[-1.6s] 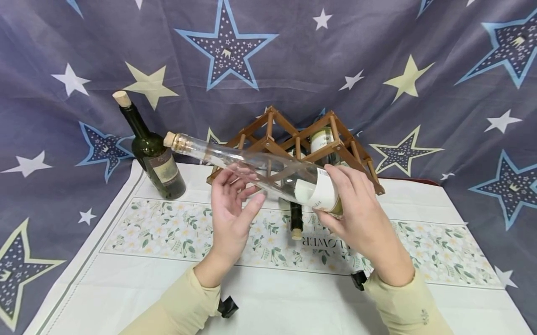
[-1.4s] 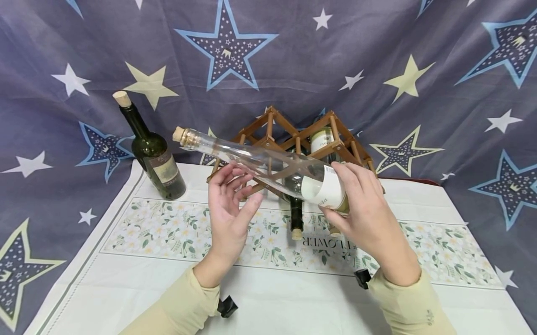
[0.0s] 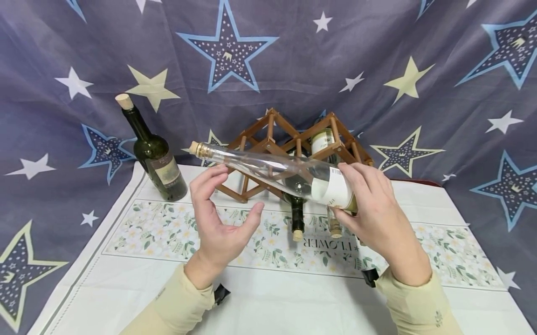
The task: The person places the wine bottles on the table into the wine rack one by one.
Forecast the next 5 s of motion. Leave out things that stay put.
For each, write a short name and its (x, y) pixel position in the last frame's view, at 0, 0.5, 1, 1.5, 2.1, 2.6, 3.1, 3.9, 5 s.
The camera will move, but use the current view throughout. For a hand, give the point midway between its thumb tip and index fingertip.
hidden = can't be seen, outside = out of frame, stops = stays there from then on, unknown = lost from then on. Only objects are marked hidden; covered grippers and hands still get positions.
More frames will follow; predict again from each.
clear glass wine bottle with white label: (285, 176) (283, 180) (282, 188) (279, 194) (277, 201) (277, 200) (275, 202) (268, 206) (260, 211)
left hand: (236, 188) (249, 187) (257, 190) (262, 193) (266, 198) (266, 198) (262, 199) (252, 207) (241, 215)
right hand: (329, 187) (327, 189) (325, 193) (320, 198) (315, 202) (316, 200) (317, 199) (309, 201) (302, 203)

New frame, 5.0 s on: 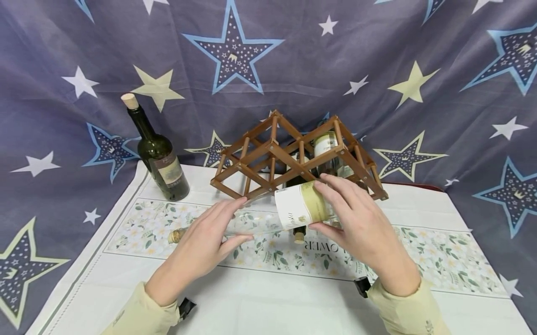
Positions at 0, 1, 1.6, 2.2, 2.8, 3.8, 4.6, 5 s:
clear glass wine bottle with white label: (263, 213) (253, 216) (249, 217) (244, 215) (243, 213) (244, 212) (249, 213) (253, 215)
left hand: (243, 216) (235, 223) (229, 224) (224, 225) (222, 222) (226, 223) (233, 225) (237, 228)
right hand: (306, 205) (312, 198) (333, 200) (353, 201) (365, 201) (373, 196) (381, 195) (383, 196)

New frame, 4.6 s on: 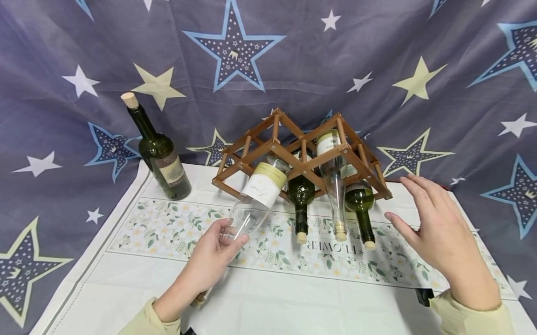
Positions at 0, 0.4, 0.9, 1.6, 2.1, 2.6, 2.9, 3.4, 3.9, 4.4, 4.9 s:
clear glass wine bottle with white label: (250, 213) (254, 215) (257, 215) (260, 212) (262, 209) (265, 203) (266, 200) (268, 195) (269, 192) (270, 187) (270, 184)
left hand: (234, 225) (238, 228) (241, 230) (243, 230) (247, 225) (249, 218) (250, 215) (253, 210) (255, 205) (256, 199) (257, 195)

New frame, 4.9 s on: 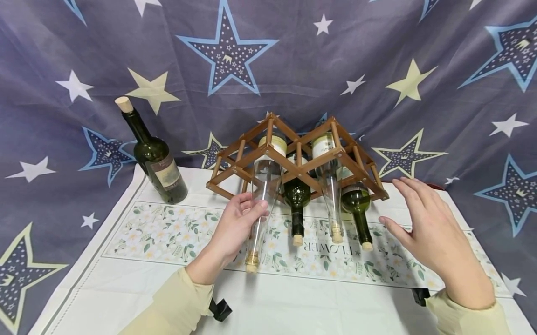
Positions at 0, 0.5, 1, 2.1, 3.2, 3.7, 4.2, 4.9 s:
clear glass wine bottle with white label: (265, 186) (266, 183) (266, 181) (267, 178) (268, 174) stops
left hand: (253, 197) (253, 192) (253, 190) (256, 190) (257, 186) stops

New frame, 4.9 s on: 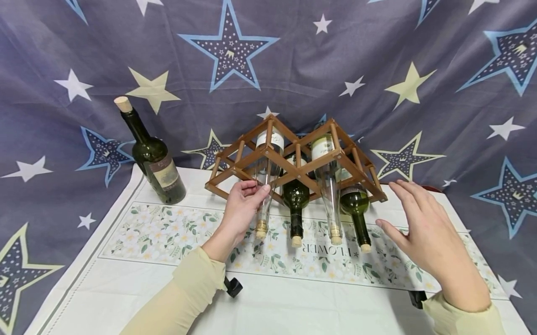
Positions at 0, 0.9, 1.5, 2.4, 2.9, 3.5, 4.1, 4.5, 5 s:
left hand: (256, 185) (246, 183) (241, 183) (231, 185) (215, 183) (180, 176) (160, 173) (151, 169) (150, 165)

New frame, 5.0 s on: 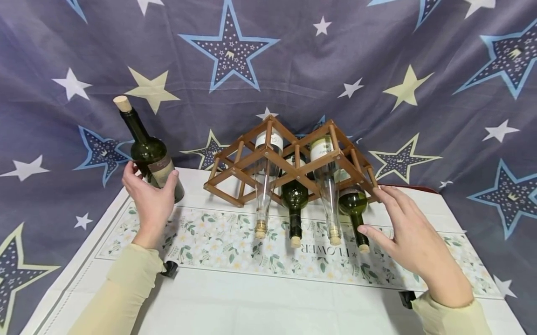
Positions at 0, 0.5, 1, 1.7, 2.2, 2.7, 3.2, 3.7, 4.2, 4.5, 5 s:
dark green wine bottle with brown and cream label: (153, 159) (153, 159) (153, 158) (153, 159) (155, 160) (154, 159) (153, 155) (154, 152) (154, 151) (154, 151) (160, 150)
left hand: (149, 164) (148, 159) (150, 158) (150, 158) (153, 160) (153, 158) (154, 155) (155, 154) (157, 154) (159, 154) (167, 152)
right hand: (359, 207) (359, 208) (359, 208) (360, 208) (359, 207) (357, 208) (356, 209) (356, 209) (354, 209) (353, 209) (348, 206)

